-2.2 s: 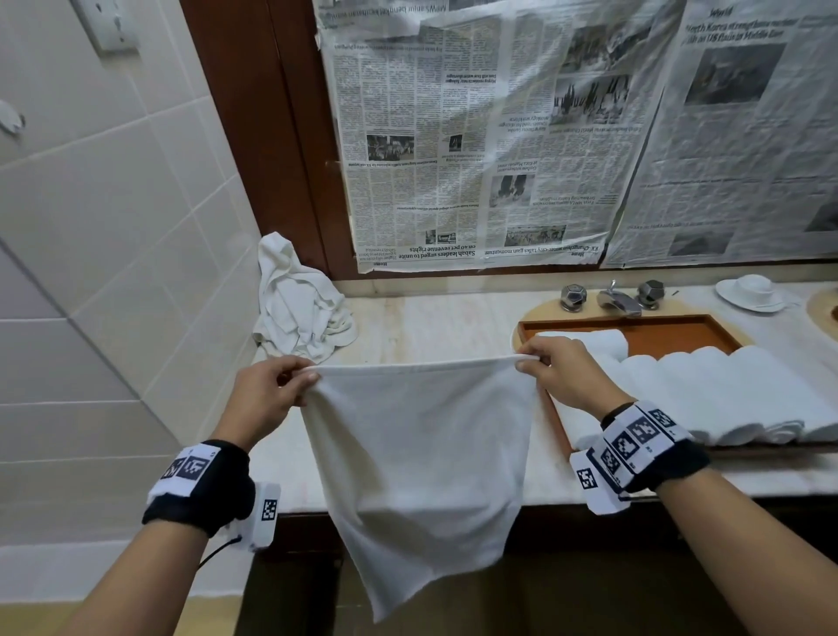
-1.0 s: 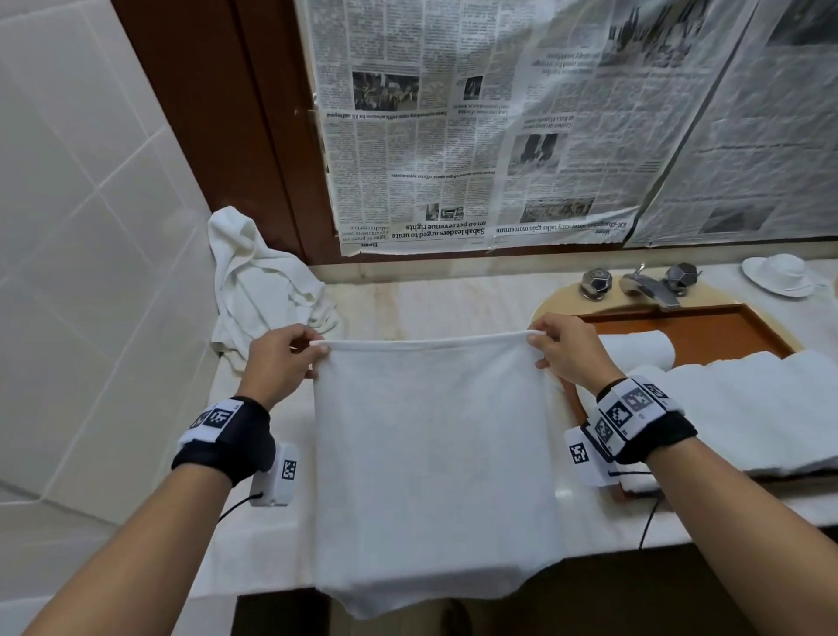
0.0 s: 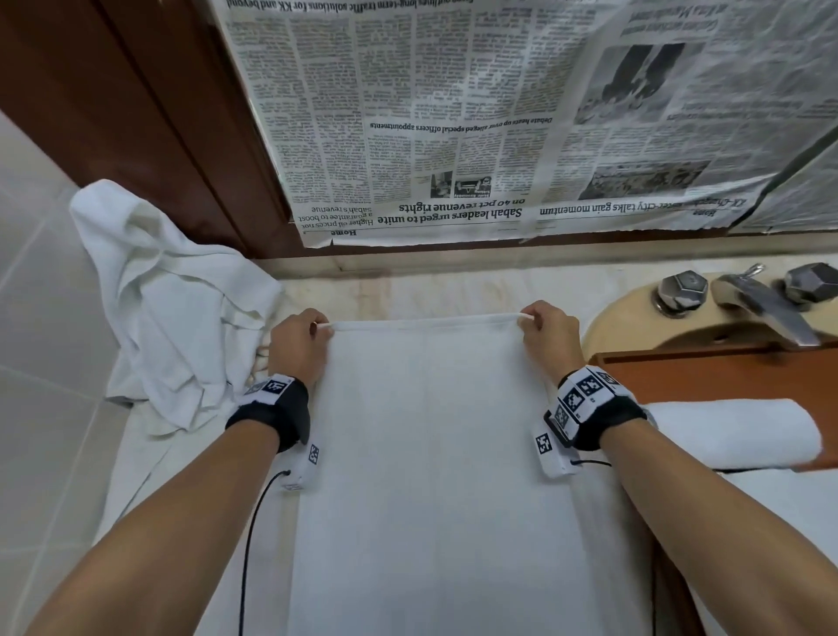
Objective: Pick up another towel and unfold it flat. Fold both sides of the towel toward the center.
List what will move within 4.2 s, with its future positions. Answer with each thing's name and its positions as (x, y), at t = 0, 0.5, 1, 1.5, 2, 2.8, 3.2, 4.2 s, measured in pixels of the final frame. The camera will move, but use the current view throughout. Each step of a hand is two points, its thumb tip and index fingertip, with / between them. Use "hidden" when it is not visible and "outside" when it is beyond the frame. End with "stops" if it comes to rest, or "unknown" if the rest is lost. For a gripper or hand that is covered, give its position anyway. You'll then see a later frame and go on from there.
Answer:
left hand: (326, 327)/(326, 327) (365, 385)/(352, 357) (363, 389)/(349, 355) (367, 492)/(351, 438) (386, 534)/(368, 468) (522, 375)/(543, 360) (527, 361)/(533, 363) (481, 303)/(484, 298)
right hand: (529, 321)/(521, 323) (462, 384)/(475, 342) (492, 389)/(505, 354) (486, 480)/(497, 426) (511, 529)/(521, 462) (564, 496)/(561, 474) (561, 488)/(571, 486) (542, 423)/(552, 437)

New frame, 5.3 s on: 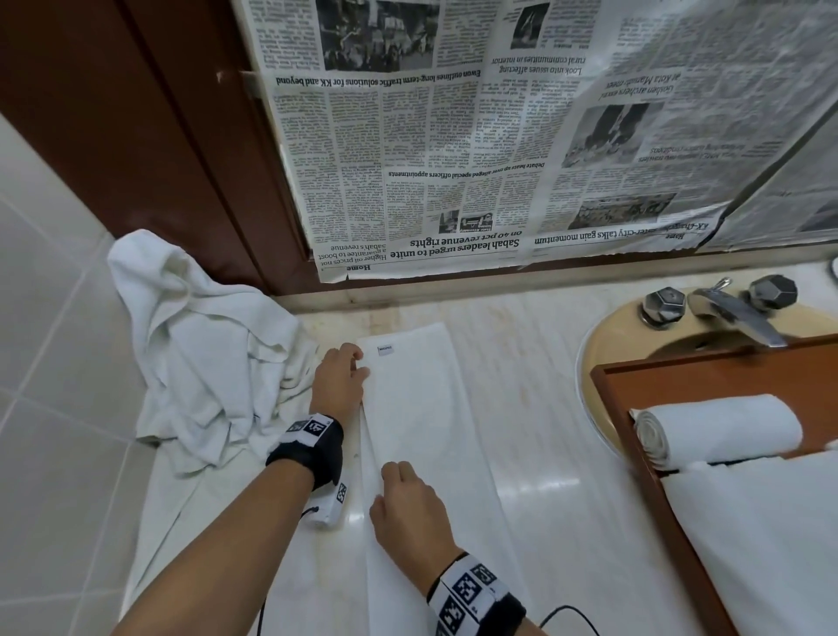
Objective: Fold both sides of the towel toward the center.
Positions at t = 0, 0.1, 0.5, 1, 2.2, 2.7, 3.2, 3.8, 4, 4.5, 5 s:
white hand towel: (432, 479) (434, 477) (430, 487) (454, 472) (436, 491) (438, 479) (438, 478) (443, 490) (445, 492) (469, 474) (469, 491)
left hand: (360, 371)/(360, 361) (358, 368)/(357, 357) (385, 425)/(378, 395) (422, 401)/(400, 386) (380, 415)/(376, 424) (387, 371)/(388, 373) (382, 351)/(381, 353) (388, 458)/(391, 441) (394, 485)/(394, 448) (415, 436)/(404, 402) (443, 528)/(449, 517)
right hand: (385, 489)/(385, 480) (382, 494)/(386, 477) (466, 468)/(468, 447) (493, 432)/(490, 402) (404, 616)/(395, 550) (405, 608)/(392, 535) (398, 597)/(402, 534) (396, 574)/(390, 553) (457, 549)/(468, 499) (482, 477)/(487, 431) (544, 620)/(547, 602)

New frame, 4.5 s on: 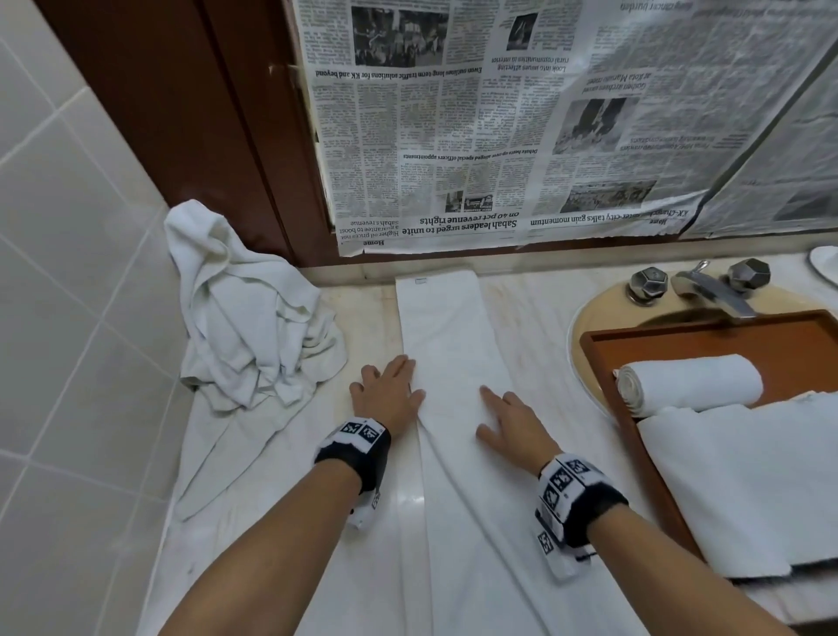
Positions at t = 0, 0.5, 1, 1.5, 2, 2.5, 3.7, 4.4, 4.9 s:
white hand towel: (469, 439) (484, 467) (485, 473) (475, 480) (477, 486) (472, 482) (469, 466) (477, 436) (476, 436)
left hand: (421, 388)/(412, 361) (444, 462)/(449, 455) (415, 482)/(428, 482) (407, 487)/(419, 480) (419, 504)/(418, 484) (420, 527)/(419, 500) (468, 534)/(449, 478) (458, 407)/(439, 376) (448, 481)/(435, 439)
right hand: (480, 423)/(485, 387) (530, 536)/(534, 525) outside/(470, 617) outside outside outside (497, 538)/(501, 500) (493, 400)/(492, 368) (515, 483)/(511, 439)

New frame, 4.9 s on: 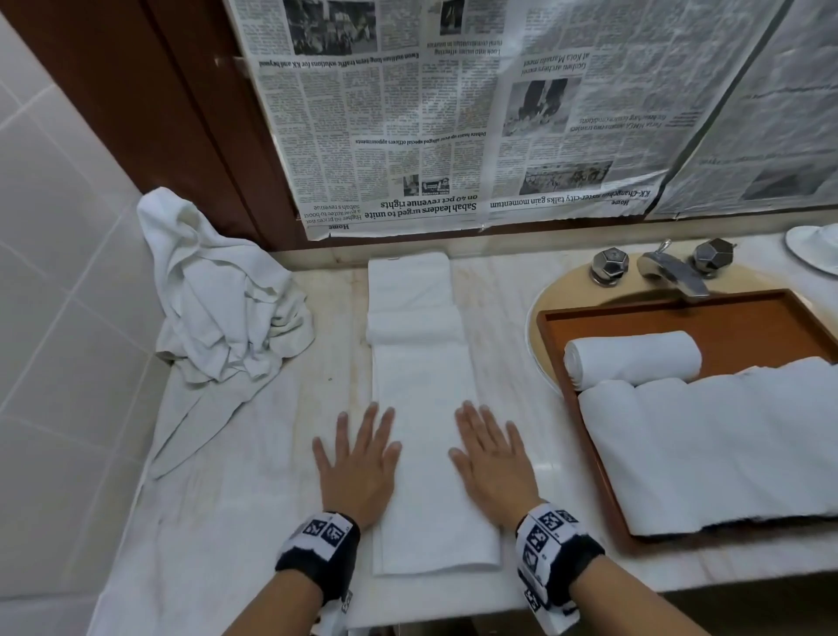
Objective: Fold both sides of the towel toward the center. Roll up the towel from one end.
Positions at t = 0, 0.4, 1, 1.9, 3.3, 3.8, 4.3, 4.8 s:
white hand towel: (426, 407) (426, 407) (421, 416) (416, 420) (431, 422) (429, 428) (424, 424) (422, 425)
left hand: (391, 446)/(386, 409) (399, 462)/(381, 443) (377, 458)/(374, 461) (403, 493)/(387, 447) (409, 534)/(415, 523) (397, 548)/(417, 537) (420, 562)/(418, 549) (401, 525)/(396, 520)
right hand: (456, 449)/(460, 411) (456, 480)/(460, 445) (434, 498)/(438, 486) (429, 506)/(437, 464) (481, 522)/(479, 510) (485, 572)/(485, 558) (474, 530)/(465, 519) (463, 555)/(469, 552)

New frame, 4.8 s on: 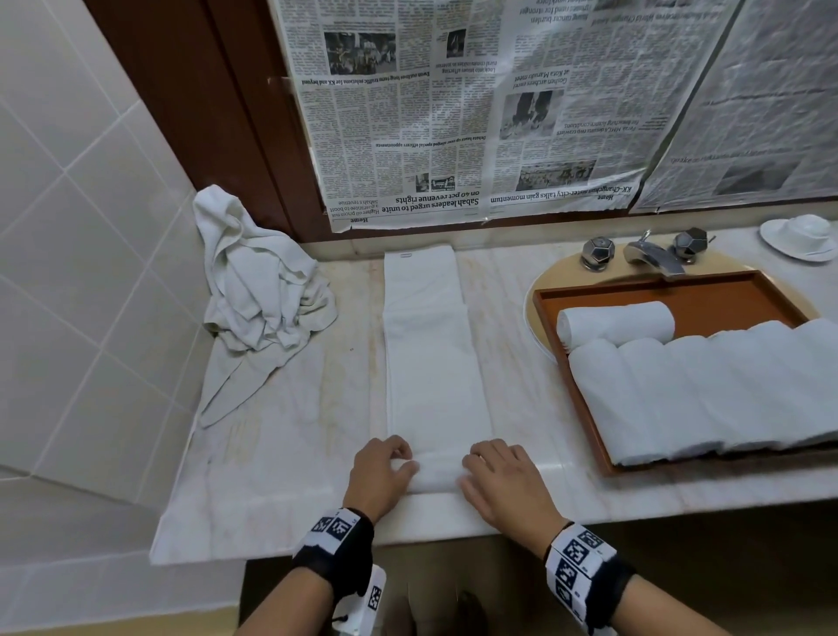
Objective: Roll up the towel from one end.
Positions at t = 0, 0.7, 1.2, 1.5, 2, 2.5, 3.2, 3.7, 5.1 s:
white hand towel: (433, 374) (433, 377) (436, 381) (438, 387) (439, 393) (440, 384) (442, 375) stops
left hand: (416, 461)/(411, 456) (418, 469)/(419, 460) (410, 463)/(409, 457) (423, 479)/(420, 472) (442, 512)/(440, 482) (423, 463)/(420, 457) (435, 466)/(432, 443) (431, 443)/(419, 435) (427, 436)/(423, 427)
right hand: (469, 481)/(474, 481) (465, 494)/(468, 481) (475, 460)/(471, 450) (475, 520)/(478, 496) (476, 484)/(472, 471) (479, 452)/(482, 461) (486, 454)/(474, 440) (465, 431)/(474, 441) (461, 452)/(471, 434)

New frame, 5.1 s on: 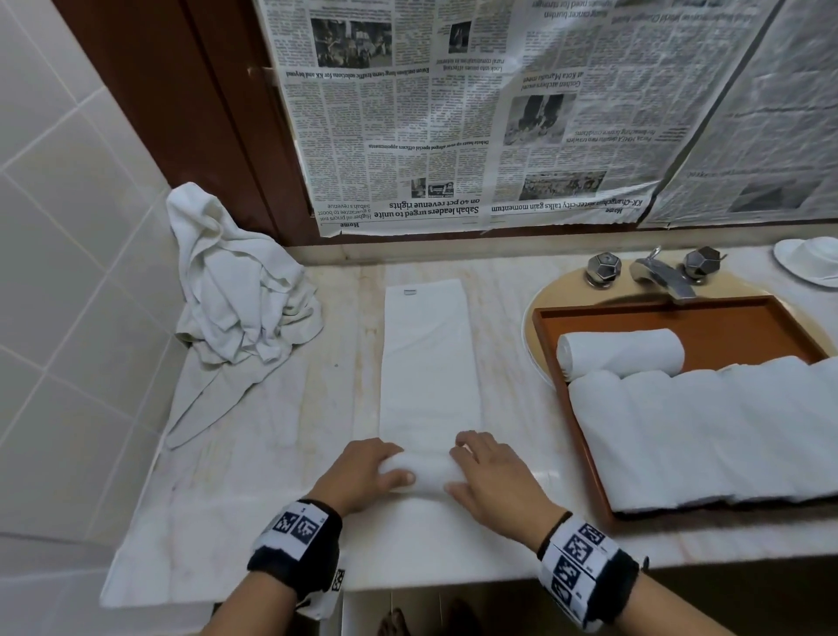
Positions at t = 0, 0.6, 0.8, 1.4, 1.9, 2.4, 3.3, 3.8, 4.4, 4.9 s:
white hand towel: (429, 397) (434, 411) (432, 410) (431, 420) (435, 431) (439, 445) (437, 444) (444, 448) (452, 459) (449, 440)
left hand: (412, 471)/(408, 458) (419, 464)/(418, 454) (422, 456)/(419, 452) (433, 470)/(419, 467) (434, 491)/(427, 464) (435, 502)/(423, 457) (434, 485)/(427, 456) (437, 479)/(422, 432) (442, 489)/(430, 435) (445, 465)/(432, 413)
right hand: (448, 492)/(459, 469) (452, 462)/(457, 450) (448, 505)/(452, 468) (451, 504)/(457, 454) (448, 482)/(457, 455) (443, 489)/(452, 473) (450, 492)/(465, 444) (455, 466)/(468, 454) (464, 449)/(474, 453) (454, 462)/(466, 437)

